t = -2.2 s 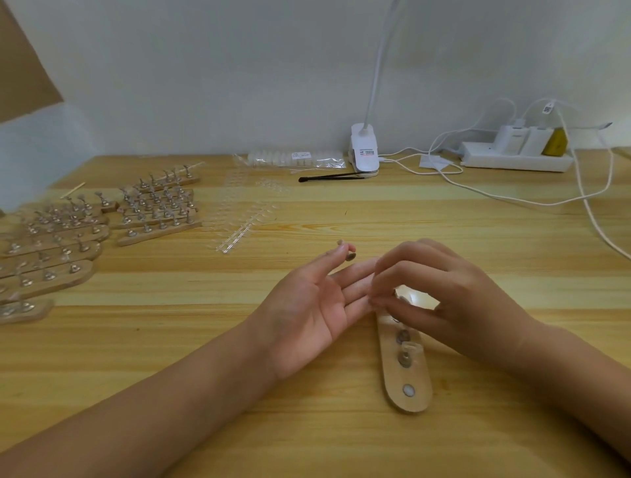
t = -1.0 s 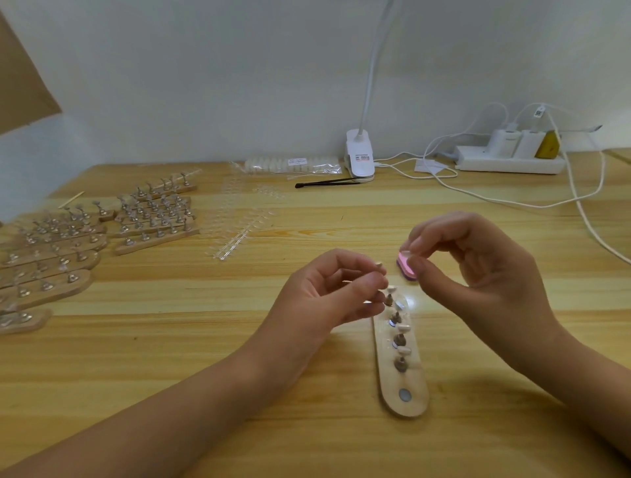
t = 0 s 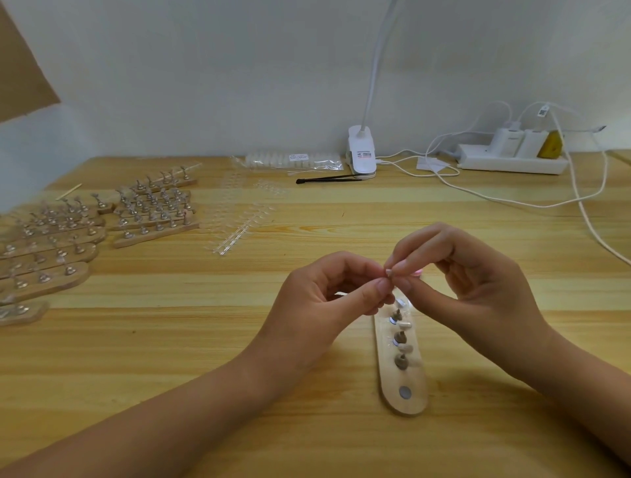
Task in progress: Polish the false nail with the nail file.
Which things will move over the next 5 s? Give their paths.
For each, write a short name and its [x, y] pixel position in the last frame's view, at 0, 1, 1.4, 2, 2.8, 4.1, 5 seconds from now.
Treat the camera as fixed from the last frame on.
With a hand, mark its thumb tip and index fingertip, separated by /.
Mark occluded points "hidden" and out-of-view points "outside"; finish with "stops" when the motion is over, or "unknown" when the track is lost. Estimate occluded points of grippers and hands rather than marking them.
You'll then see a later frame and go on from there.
small metal nail stand: [389, 280] [386, 285] [389, 287] [392, 287] hidden [399, 291] [399, 293]
single clear false nail: [390, 273] [392, 273] [391, 273] hidden hidden [397, 283] [400, 283]
left hand: [394, 282]/[395, 274] [370, 280]/[391, 276] [377, 271]/[395, 279] [384, 278]/[395, 276] [387, 285]/[395, 283] [392, 288]/[409, 279] [392, 281]/[412, 282]
right hand: [395, 279]/[397, 272] [392, 285]/[385, 267] [394, 277]/[386, 269] [394, 280]/[385, 271] [392, 287]/[383, 280] [395, 286]/[390, 281] [395, 288]/[394, 278]

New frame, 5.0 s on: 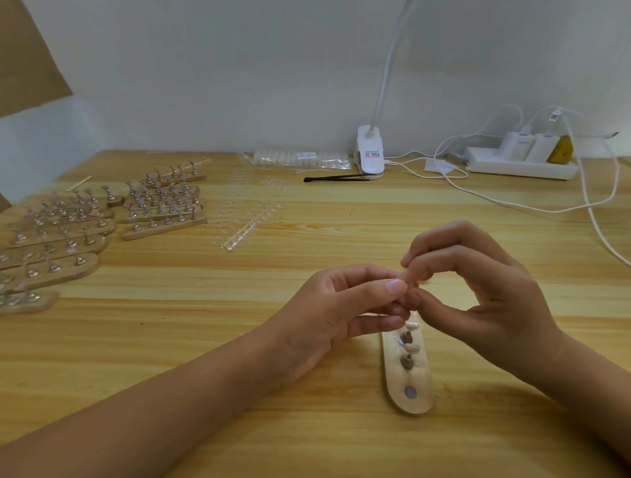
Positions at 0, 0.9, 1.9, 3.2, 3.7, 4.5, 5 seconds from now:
small metal nail stand: [408, 293] [394, 277] [396, 283] [386, 272] [391, 279] [389, 277] [389, 271]
single clear false nail: [409, 283] [396, 272] hidden [385, 265] hidden hidden hidden
pink and purple nail buffer: [425, 270] [425, 270] [402, 262] [405, 254] [400, 259] [398, 265] [405, 268]
left hand: [402, 281]/[421, 282] [393, 274]/[399, 279] [396, 269]/[404, 287] [392, 263]/[395, 275] [399, 268]/[402, 283] [391, 264]/[402, 278] [391, 264]/[397, 272]
right hand: [404, 288]/[403, 278] [429, 263]/[414, 222] [415, 272]/[407, 254] [410, 274]/[405, 229] [407, 279]/[398, 241] [405, 282]/[394, 244] [409, 280]/[394, 245]

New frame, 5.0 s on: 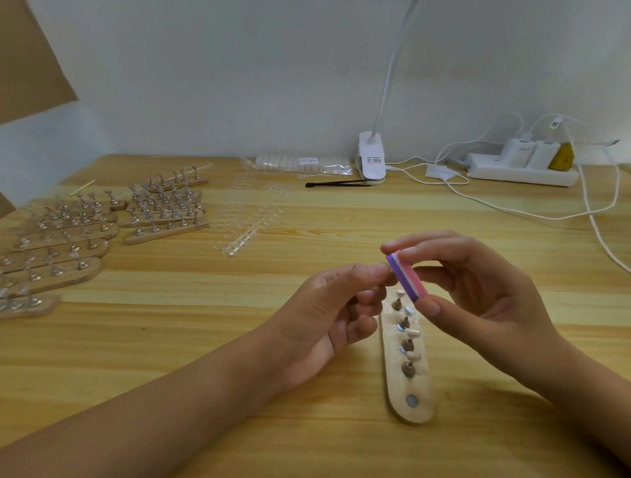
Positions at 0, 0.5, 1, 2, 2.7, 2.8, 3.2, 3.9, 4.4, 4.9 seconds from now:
small metal nail stand: [390, 279] [399, 286] [396, 286] [414, 305] [392, 279] [391, 277] [390, 281] hidden hidden [402, 285]
pink and purple nail buffer: [406, 277] [408, 271] [405, 264] [407, 284] [444, 260] [441, 249] [405, 278] [405, 269] [400, 277] [442, 216]
left hand: [392, 272]/[399, 280] [399, 277]/[401, 286] [397, 273]/[405, 286] [419, 301]/[420, 307] [392, 271]/[402, 285] [392, 264]/[398, 279] [391, 267]/[402, 283] [393, 269]/[399, 279] [394, 269]/[397, 284] [401, 271]/[408, 285]
right hand: [410, 288]/[396, 253] [413, 281]/[400, 246] [405, 285]/[403, 242] [419, 277]/[391, 262] [457, 252]/[422, 237] [458, 250]/[428, 226] [402, 302]/[409, 257] [391, 301]/[412, 262] [384, 301]/[411, 263] [440, 234]/[445, 203]

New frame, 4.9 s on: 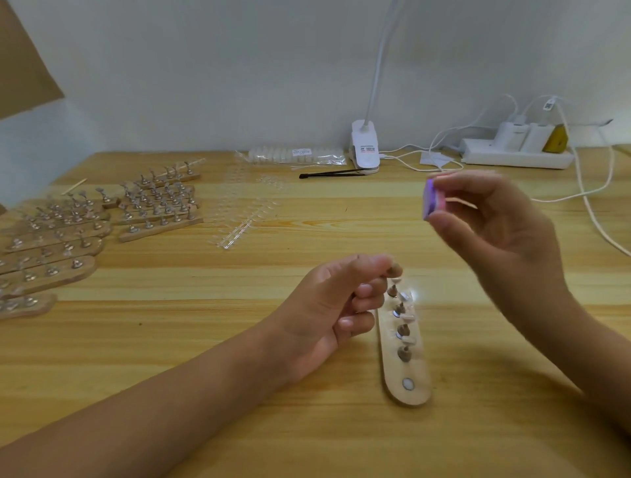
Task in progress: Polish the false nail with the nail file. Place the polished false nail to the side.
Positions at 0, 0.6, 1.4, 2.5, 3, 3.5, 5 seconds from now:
small metal nail stand: [394, 270] [373, 259] [389, 269] [411, 387] [525, 373] hidden hidden
single clear false nail: [393, 263] [372, 253] [391, 257] [416, 375] [532, 362] hidden hidden
pink and purple nail buffer: [433, 199] [423, 244] [429, 252] [429, 252] [429, 252] [429, 252] hidden
rounded wooden nail holder: [403, 341] [403, 341] [403, 341] [403, 341] [471, 343] hidden hidden
left hand: [393, 256]/[401, 270] [373, 251]/[383, 264] [406, 260]/[391, 280] [351, 230]/[377, 277] [337, 227]/[370, 273] unknown
right hand: [431, 218]/[436, 187] [424, 245]/[402, 227] [391, 277]/[383, 260] [401, 395]/[419, 388] [501, 391]/[512, 351] unknown

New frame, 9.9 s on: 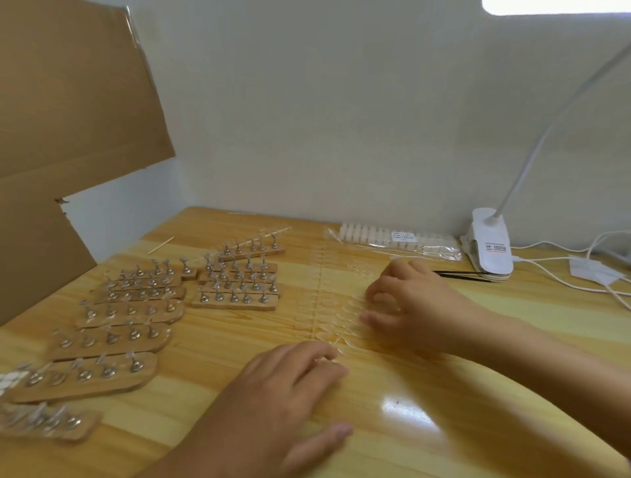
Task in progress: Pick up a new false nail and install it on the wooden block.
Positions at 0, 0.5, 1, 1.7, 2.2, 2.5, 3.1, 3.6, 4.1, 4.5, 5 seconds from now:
strip of clear false nails: [350, 323] [435, 334] [539, 328] [523, 388] [556, 336] [556, 333] [544, 361] [557, 334] [585, 330] [541, 332] outside
short piece of clear false nail strip: hidden hidden hidden hidden hidden hidden [473, 373] [422, 361] stops
left hand: [359, 443]/[354, 406] [413, 376]/[396, 308] [530, 351]/[537, 350] [545, 381]/[539, 368] [544, 372]/[540, 359] [542, 366]/[544, 353] [534, 365]/[521, 358] [464, 398]/[476, 360] [500, 359]/[505, 390] [463, 423]/[474, 399] outside
right hand: [356, 312]/[359, 286] [457, 315]/[452, 286] [526, 331]/[546, 300] [524, 404]/[506, 364] [573, 310]/[550, 300] [574, 323]/[553, 323] [585, 362]/[558, 354] [545, 335]/[545, 332] [584, 352]/[572, 334] [542, 357]/[542, 325] outside

